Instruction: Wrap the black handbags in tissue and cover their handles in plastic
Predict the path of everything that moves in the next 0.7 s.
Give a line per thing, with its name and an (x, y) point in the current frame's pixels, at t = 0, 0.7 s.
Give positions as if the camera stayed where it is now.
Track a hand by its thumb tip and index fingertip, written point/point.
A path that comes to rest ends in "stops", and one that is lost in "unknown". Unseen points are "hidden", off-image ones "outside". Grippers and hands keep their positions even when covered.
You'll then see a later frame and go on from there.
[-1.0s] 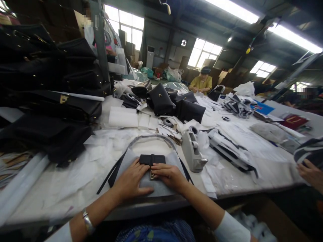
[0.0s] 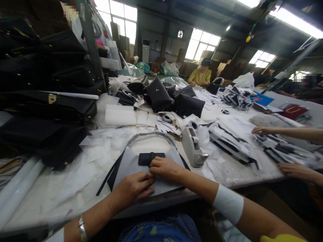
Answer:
right hand: (152, 176)/(152, 176) (161, 182)/(157, 165)

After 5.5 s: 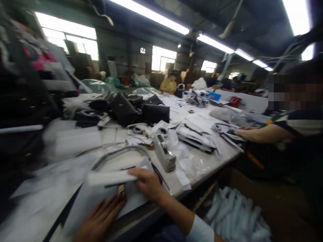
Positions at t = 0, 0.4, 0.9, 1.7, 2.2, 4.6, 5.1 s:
white rectangular foam pad: (111, 178) (112, 199) (117, 197) (117, 193) (120, 193) (134, 184) (127, 187)
right hand: (136, 181)/(127, 174) (132, 194)/(115, 193) (138, 196)/(120, 192) (132, 204)/(117, 192) (125, 219)/(120, 194) (167, 227)/(163, 213) (126, 220)/(118, 215)

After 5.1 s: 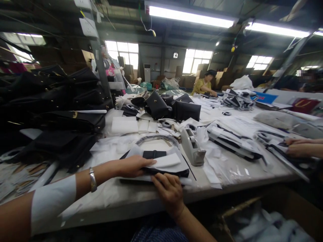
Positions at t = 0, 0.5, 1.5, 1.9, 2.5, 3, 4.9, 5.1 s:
black handbag with tissue cover: (154, 165) (155, 163) (154, 162) (154, 165) (152, 163) (154, 162) hidden (149, 156)
white rectangular foam pad: (159, 161) (156, 162) (153, 165) (153, 166) (150, 163) (151, 163) hidden (131, 155)
translucent tissue strip: hidden hidden hidden hidden hidden hidden (218, 120) (209, 146)
left hand: (144, 171)/(157, 163) (143, 176)/(156, 163) (149, 182)/(161, 167) (151, 181)/(161, 167) (151, 174)/(158, 160) (148, 172)/(158, 161) unknown
right hand: (158, 184)/(153, 178) (166, 184)/(160, 179) (170, 175)/(163, 167) (167, 177)/(163, 167) (165, 168)/(162, 162) (165, 166)/(163, 163) (220, 109)/(221, 111) (206, 137)/(205, 137)

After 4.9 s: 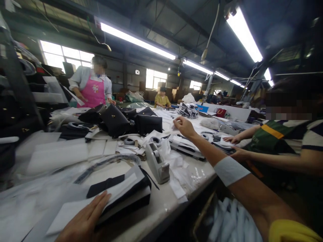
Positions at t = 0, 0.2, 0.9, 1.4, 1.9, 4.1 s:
black handbag with tissue cover: hidden (99, 196) (89, 177) (103, 193) (101, 206) (97, 208)
white rectangular foam pad: hidden (62, 208) (64, 205) (66, 204) (98, 205) (97, 212)
white foam roll: hidden (121, 182) (101, 167) (118, 184) hidden hidden
translucent tissue strip: (175, 131) (170, 160) (128, 203) (136, 217) outside (129, 187)
right hand: (174, 121)/(175, 123) (166, 151)/(165, 151) (117, 179)/(119, 172) (131, 215)/(131, 198) outside/(139, 227) (129, 188)/(120, 189)

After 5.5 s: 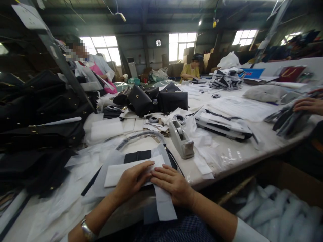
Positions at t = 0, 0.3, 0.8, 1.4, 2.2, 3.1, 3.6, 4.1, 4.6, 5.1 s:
white rectangular foam pad: (134, 172) (134, 174) (134, 173) (133, 173) (133, 171) (131, 171) stops
translucent tissue strip: (164, 198) (165, 203) (164, 191) (167, 212) (164, 192) (158, 176) (156, 171) (159, 170) (158, 167) (157, 165)
left hand: (149, 174)/(152, 164) (151, 179)/(157, 168) (154, 187)/(157, 170) (152, 183)/(157, 169) (152, 183)/(158, 170) (153, 182)/(158, 169) (153, 180)/(157, 169) (155, 179)/(157, 168) (152, 176)/(156, 167) (153, 176)/(156, 165)
right hand: (159, 193)/(151, 180) (164, 187)/(152, 181) (157, 223)/(157, 210) (171, 223)/(177, 232) (178, 199)/(179, 187) (163, 183)/(160, 173) (162, 175)/(158, 171) (161, 178)/(159, 170) (160, 170)/(158, 169) (162, 172)/(158, 168)

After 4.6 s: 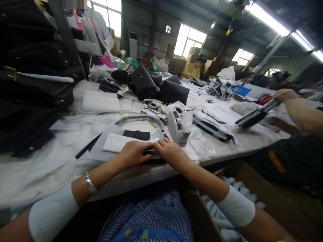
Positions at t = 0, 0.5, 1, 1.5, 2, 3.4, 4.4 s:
translucent tissue strip: (157, 147) (156, 145) (156, 145) (158, 149) (160, 156) (162, 154) (157, 146)
left hand: (150, 154)/(155, 147) (151, 153)/(155, 145) (148, 154)/(152, 148) (150, 159)/(157, 154) (152, 158)/(156, 155) (148, 159)/(157, 153) (151, 158)/(158, 151)
right hand: (159, 149)/(157, 149) (160, 152)/(157, 147) (162, 152)/(158, 149) (164, 158)/(159, 154) (162, 174)/(156, 170) (162, 151)/(158, 150) (155, 143)/(156, 135)

